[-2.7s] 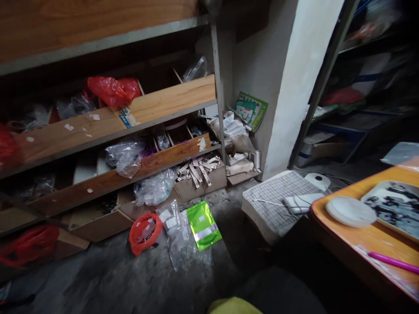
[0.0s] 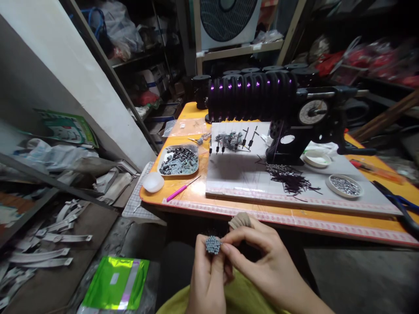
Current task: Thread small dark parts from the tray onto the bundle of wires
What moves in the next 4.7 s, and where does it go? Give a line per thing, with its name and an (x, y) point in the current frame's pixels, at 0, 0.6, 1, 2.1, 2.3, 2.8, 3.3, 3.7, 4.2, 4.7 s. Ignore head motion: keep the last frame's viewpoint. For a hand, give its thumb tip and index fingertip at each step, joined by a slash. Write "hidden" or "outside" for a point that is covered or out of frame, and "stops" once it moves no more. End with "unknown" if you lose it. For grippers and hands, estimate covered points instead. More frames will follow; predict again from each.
bundle of wires with grey-blue beads: (213, 245) (200, 249) (200, 250) (186, 248) (175, 231) (207, 241) (201, 239) (204, 236) (209, 238) (187, 238)
thin threading wire: hidden (219, 249) (220, 249) (223, 253) (227, 244) (219, 239) (217, 242) (219, 243) (221, 244) (224, 250)
left hand: (217, 244)/(218, 255) (205, 244)/(208, 261) (205, 244)/(208, 262) (192, 237)/(193, 252) (186, 228)/(190, 233) (217, 241)/(217, 250) (213, 241)/(212, 252) (214, 239)/(217, 253) (220, 242)/(220, 248) (198, 236)/(199, 251)
right hand: (225, 243)/(222, 249) (232, 250)/(224, 255) (231, 251)/(224, 258) (239, 250)/(241, 261) (242, 243)/(241, 252) (229, 240)/(221, 241) (228, 241)/(221, 244) (230, 237)/(223, 236) (231, 244)/(222, 244) (237, 248)/(237, 257)

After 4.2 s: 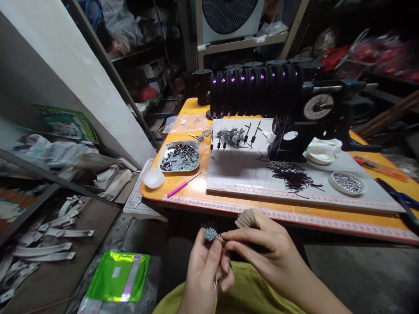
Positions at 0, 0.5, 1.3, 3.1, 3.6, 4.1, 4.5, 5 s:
bundle of wires with grey-blue beads: (210, 234) (188, 233) (184, 233) hidden hidden (186, 200) (190, 231) (191, 233)
thin threading wire: (222, 240) (224, 245) (230, 233) hidden hidden (220, 226) (226, 242) (228, 245)
small dark part: hidden hidden hidden hidden hidden (205, 207) (211, 237) (212, 240)
left hand: (221, 238)/(221, 244) (199, 232)/(200, 246) (200, 230)/(211, 231) unknown
right hand: (232, 240)/(223, 239) (238, 244)/(238, 253) (243, 234)/(239, 235) (210, 250)/(207, 259) unknown

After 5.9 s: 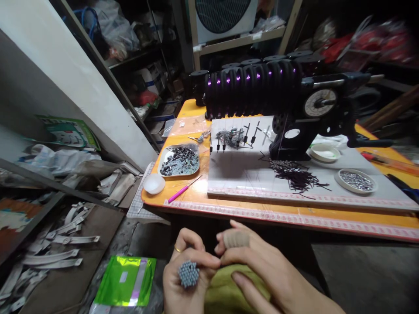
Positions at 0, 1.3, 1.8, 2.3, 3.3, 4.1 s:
bundle of wires with grey-blue beads: (189, 273) (205, 240) (203, 239) (202, 239) (176, 236) (215, 242)
thin threading wire: hidden (223, 245) (229, 241) (230, 240) (234, 246) hidden
left hand: (217, 259)/(214, 271) (212, 244)/(216, 249) (209, 244)/(213, 254) (210, 246)/(213, 256) (187, 234)/(191, 246) (220, 245)/(223, 253)
right hand: (242, 269)/(221, 269) (233, 244)/(226, 246) (239, 237)/(236, 239) (241, 236)/(238, 239) (248, 248)/(248, 257) (230, 244)/(224, 249)

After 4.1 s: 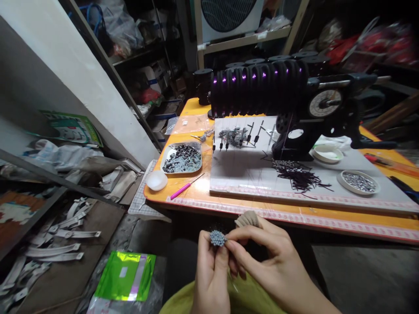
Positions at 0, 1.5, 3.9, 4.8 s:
bundle of wires with grey-blue beads: (217, 238) (202, 245) (201, 249) (212, 232)
left hand: (222, 241)/(224, 249) (211, 241)/(213, 253) (213, 247)/(218, 248) (220, 233)/(223, 238)
right hand: (232, 239)/(226, 245) (230, 252)/(228, 260) (247, 252)/(239, 256) (223, 230)/(217, 232)

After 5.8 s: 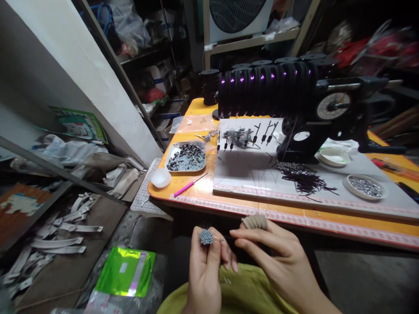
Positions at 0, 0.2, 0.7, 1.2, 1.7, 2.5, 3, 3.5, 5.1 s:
bundle of wires with grey-blue beads: (206, 237) (215, 237) (214, 231) (173, 246) (203, 219) (216, 229) (207, 233) (208, 236) hidden
thin threading wire: hidden hidden hidden (228, 242) (233, 230) hidden hidden hidden hidden
left hand: (215, 237)/(219, 250) (223, 240)/(227, 244) (220, 234)/(224, 239) (182, 232)/(189, 248) (217, 225)/(220, 218) (224, 231)/(227, 238) (218, 233)/(218, 246) (218, 237)/(218, 248) (198, 153)/(194, 157)
right hand: (237, 241)/(229, 237) (236, 245)/(224, 233) (236, 244)/(225, 236) (247, 240)/(243, 243) (249, 233)/(245, 236) (232, 230)/(224, 232) (238, 234)/(232, 234) (242, 239)/(234, 238) unknown

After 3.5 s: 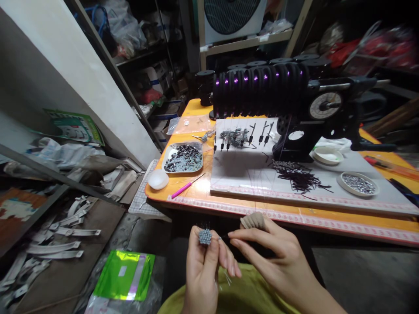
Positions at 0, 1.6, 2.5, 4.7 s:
bundle of wires with grey-blue beads: (205, 236) hidden (204, 225) (212, 232)
small dark part: hidden (188, 152) (232, 242) hidden
left hand: (215, 237)/(215, 249) (195, 154)/(190, 158) (224, 235)/(223, 238) (220, 237)/(224, 235)

